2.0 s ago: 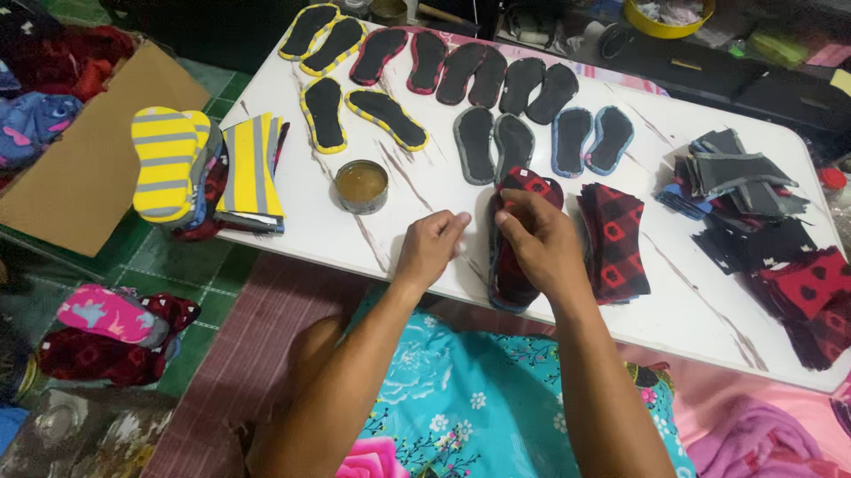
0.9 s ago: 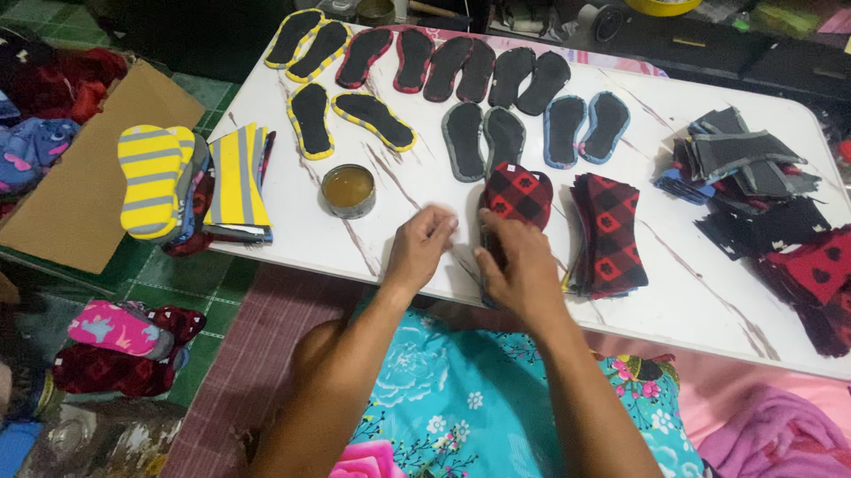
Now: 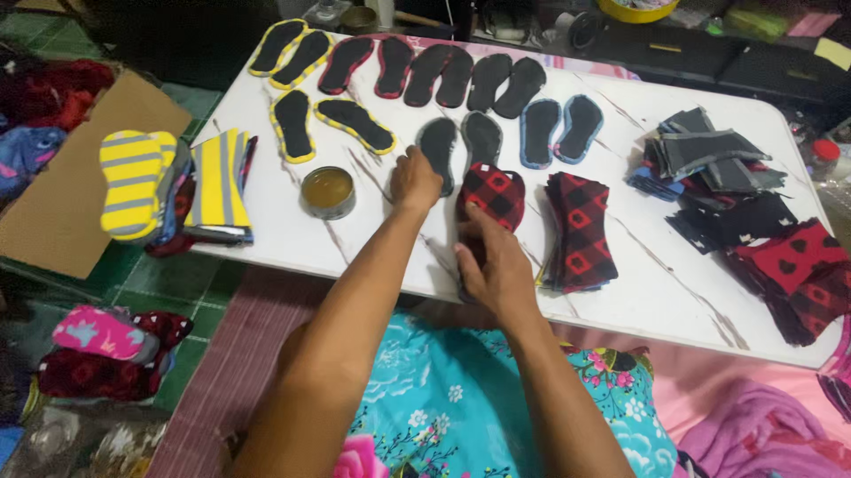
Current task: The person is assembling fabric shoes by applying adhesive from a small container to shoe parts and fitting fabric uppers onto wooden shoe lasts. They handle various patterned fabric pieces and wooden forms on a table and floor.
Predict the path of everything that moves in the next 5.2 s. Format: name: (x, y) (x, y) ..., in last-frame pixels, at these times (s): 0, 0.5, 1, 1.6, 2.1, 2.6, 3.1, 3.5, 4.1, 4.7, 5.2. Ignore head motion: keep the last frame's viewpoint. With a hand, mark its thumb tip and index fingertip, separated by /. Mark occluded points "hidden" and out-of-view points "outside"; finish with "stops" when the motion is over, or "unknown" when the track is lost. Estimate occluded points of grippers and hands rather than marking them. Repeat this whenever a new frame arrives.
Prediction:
grey-edged black sole: (437, 154) (418, 211) (411, 214) (412, 220) (414, 219) (415, 226) (412, 205) (445, 154) (454, 143) (446, 148) (446, 148)
left hand: (434, 173)/(415, 154) (410, 239)/(415, 216) (412, 256)/(410, 230) (400, 257)/(406, 221) (400, 254)/(407, 218) (407, 260)/(405, 220) (424, 234)/(403, 202) (458, 176)/(435, 149) (453, 154)/(444, 138) (381, 313)/(377, 314) (235, 447)/(238, 460)
right hand: (459, 247)/(473, 203) (447, 245)/(442, 210) (414, 255)/(419, 247) (420, 253)/(430, 205) (415, 289)/(419, 273) (442, 229)/(445, 197) (502, 234)/(496, 244) (501, 210)/(523, 178) (541, 190)/(547, 176) (411, 325)/(414, 294) (257, 457)/(250, 418)

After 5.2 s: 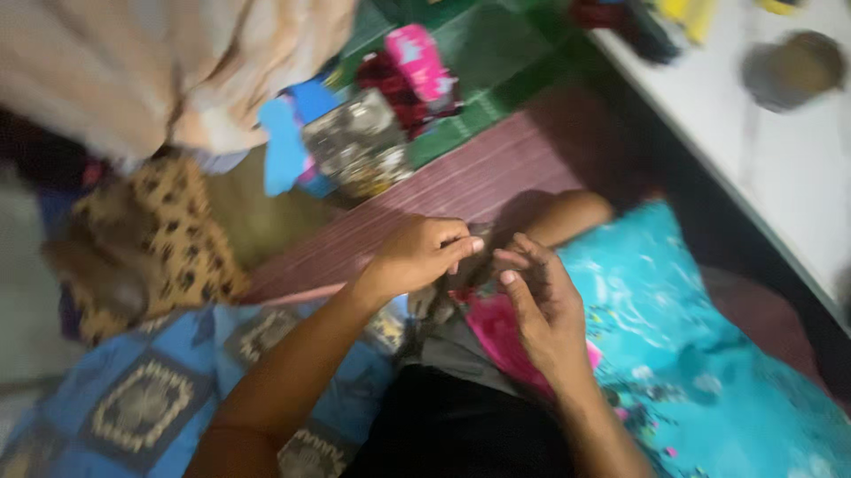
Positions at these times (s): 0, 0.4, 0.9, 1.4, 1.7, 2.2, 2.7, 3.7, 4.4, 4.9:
wooden shoe last: hidden (407, 258) (409, 248) (537, 211) (759, 241) (806, 214) (832, 191) outside outside outside
wooden shoe last: hidden (414, 260) (423, 249) (575, 288) (832, 432) outside outside outside outside outside
left hand: (478, 246)/(465, 255) (412, 259)/(396, 234) (408, 254)/(392, 226) (529, 235)/(555, 198) (737, 275)/(817, 274) (797, 176)/outside (807, 228)/outside outside outside outside
right hand: (506, 274)/(516, 238) (430, 241)/(439, 233) (436, 243)/(432, 239) (593, 316)/(617, 291) outside outside (833, 269)/outside (837, 273)/outside (830, 292)/outside outside

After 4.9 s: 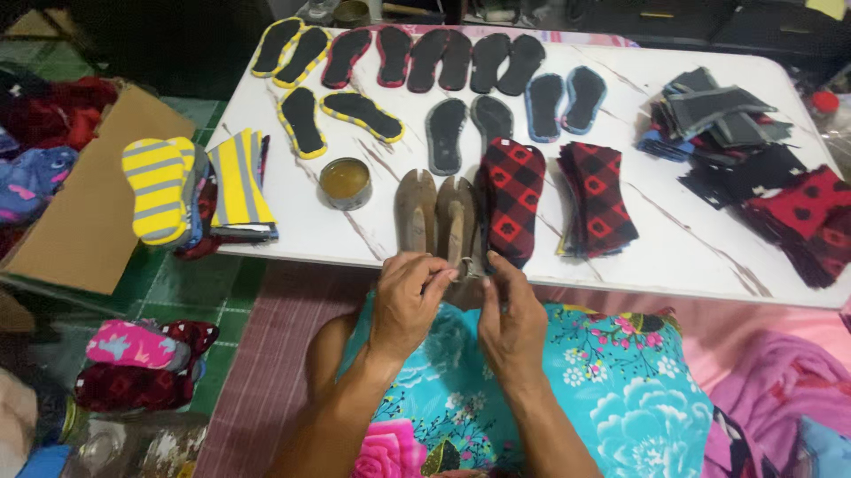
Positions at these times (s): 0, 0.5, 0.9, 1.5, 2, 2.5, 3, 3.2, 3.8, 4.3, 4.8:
stack of fabric soles with red plaid top: (511, 203) (511, 203) (511, 203) (511, 203) (514, 203) (543, 215) (574, 220) (578, 220) (566, 228) stops
stack of red plaid fabric uppers: (596, 198) (596, 198) (596, 198) (582, 197) (597, 200) (634, 216) (639, 222) (642, 222) (636, 232) stops
red plaid fabric sole: (513, 198) (513, 198) (513, 198) (513, 198) (518, 199) (549, 210) (580, 214) (585, 213) (571, 213) (500, 130) (417, 253)
red plaid fabric upper: (601, 195) (601, 195) (601, 195) (586, 195) (601, 197) (638, 212) (643, 219) (647, 219) (642, 229) stops
left hand: (453, 273)/(445, 268) (475, 289)/(484, 276) (464, 278)/(472, 265) (535, 272)/(527, 217) (530, 273)/(521, 216) (560, 281)/(560, 232) (608, 291)/(575, 220) (568, 242)/(552, 209) (574, 194)/(560, 147) (497, 84)/(503, 75) (406, 224)/(414, 211)
right hand: (488, 280)/(496, 256) (543, 287)/(548, 265) (530, 284)/(541, 263) (567, 222)/(619, 188) (578, 246)/(610, 198) (611, 257)/(654, 214) (627, 245)/(669, 219) (644, 240)/(685, 213) (574, 254)/(605, 224) (571, 261)/(578, 240) (437, 247)/(463, 218)

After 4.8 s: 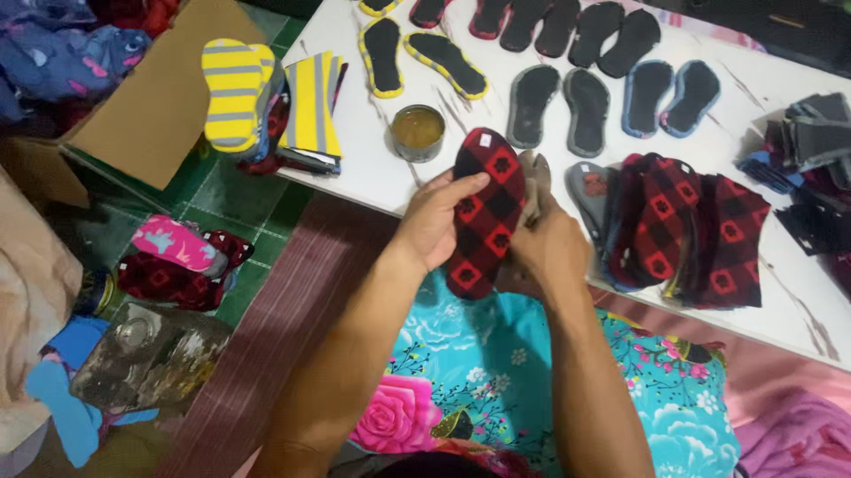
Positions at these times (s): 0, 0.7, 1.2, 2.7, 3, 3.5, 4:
wooden shoe last: (532, 206) (583, 253) (601, 270) (541, 433) (528, 437) (563, 351) (613, 228)
red plaid fabric sole: (483, 212) (536, 231) (546, 232) (513, 364) (509, 370) (541, 270) (576, 163)
red plaid fabric upper: (735, 240) (735, 240) (735, 240) (691, 301) (375, 473) (425, 368) (475, 247)
left hand: (481, 179)/(491, 167) (560, 208)/(593, 201) (575, 244)/(606, 207) (519, 412)/(540, 394) (500, 426)/(525, 406) (528, 326)/(542, 307) (585, 198)/(597, 182)
right hand: (502, 211)/(534, 188) (536, 313)/(599, 260) (538, 330)/(600, 282) (705, 361)/(703, 363) outside (499, 421)/(500, 403) (538, 270)/(537, 253)

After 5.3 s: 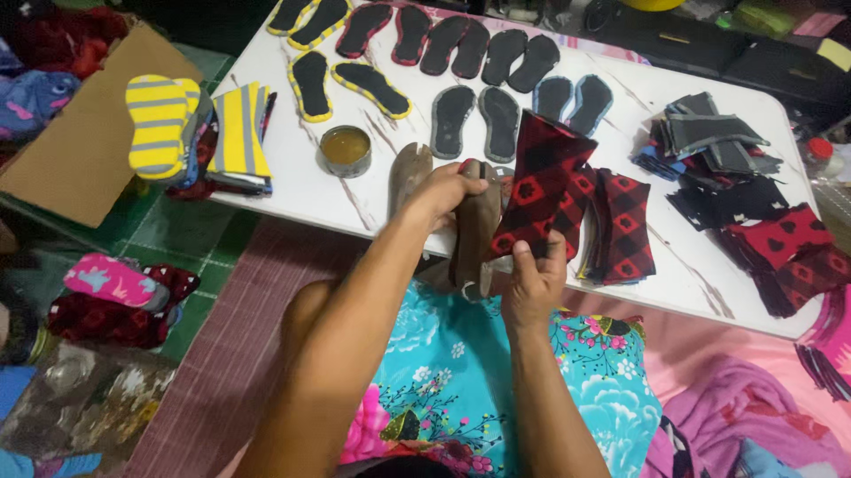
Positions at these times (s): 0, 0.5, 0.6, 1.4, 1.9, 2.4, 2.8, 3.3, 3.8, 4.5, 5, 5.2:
wooden shoe last: (477, 230) (475, 224) (474, 230) (464, 225) (458, 237) (460, 236) (455, 238) (456, 238) (460, 214) (456, 234) stops
red plaid fabric sole: (469, 169) hidden hidden hidden hidden hidden hidden hidden (486, 209) hidden hidden hidden
red plaid fabric upper: (541, 183) (554, 172) (500, 194) (442, 235) (453, 220) (443, 213) (435, 214) (436, 216) (390, 242) (429, 217) (447, 206) (450, 207)
left hand: (485, 183)/(486, 175) (474, 181)/(479, 169) (463, 176)/(474, 168) (469, 183)/(476, 166) (460, 184)/(469, 175) (456, 179)/(469, 177) (458, 183)/(469, 181) (455, 184)/(465, 185) (457, 180)/(465, 179) (451, 180)/(457, 181) (456, 184)/(457, 184) (447, 201)/(466, 184)
right hand: (522, 244)/(534, 231) (542, 229)/(558, 217) (524, 238)/(531, 212) (481, 232)/(484, 228) (496, 211)/(498, 210) (482, 210)/(481, 201) (475, 208)/(485, 186) (475, 207)/(479, 186) (428, 244)/(421, 229) (466, 216)/(471, 201) (486, 195)/(500, 188) (488, 199)/(501, 190)

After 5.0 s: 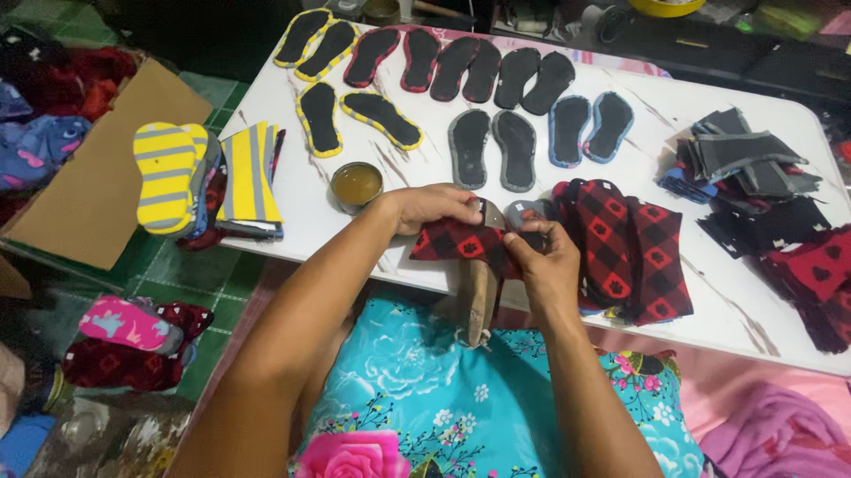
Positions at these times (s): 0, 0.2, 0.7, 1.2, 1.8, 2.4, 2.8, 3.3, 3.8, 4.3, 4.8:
red plaid fabric sole: hidden hidden hidden hidden hidden hidden hidden hidden (504, 285) (504, 287) (489, 293)
red plaid fabric upper: (468, 246) (470, 246) (472, 246) (473, 247) (472, 246) (471, 240) (468, 239) (469, 236) (468, 226) (466, 231) (462, 238)
left hand: (477, 221)/(478, 220) (467, 240)/(487, 221) (467, 240)/(485, 218) (468, 239)/(487, 217) (471, 239)/(491, 210) (466, 231)/(488, 204) (462, 231)/(482, 205) (462, 228)/(483, 202) (459, 215)/(481, 188) (461, 220)/(483, 193) (462, 229)/(485, 201)
right hand: (509, 234)/(523, 227) (511, 238)/(524, 228) (527, 244)/(532, 231) (530, 246)/(533, 233) (520, 244)/(527, 231) (514, 235)/(504, 234) (509, 234)/(513, 214) (525, 237)/(526, 222) (524, 245)/(508, 247) (510, 261)/(482, 254) (529, 237)/(521, 218)

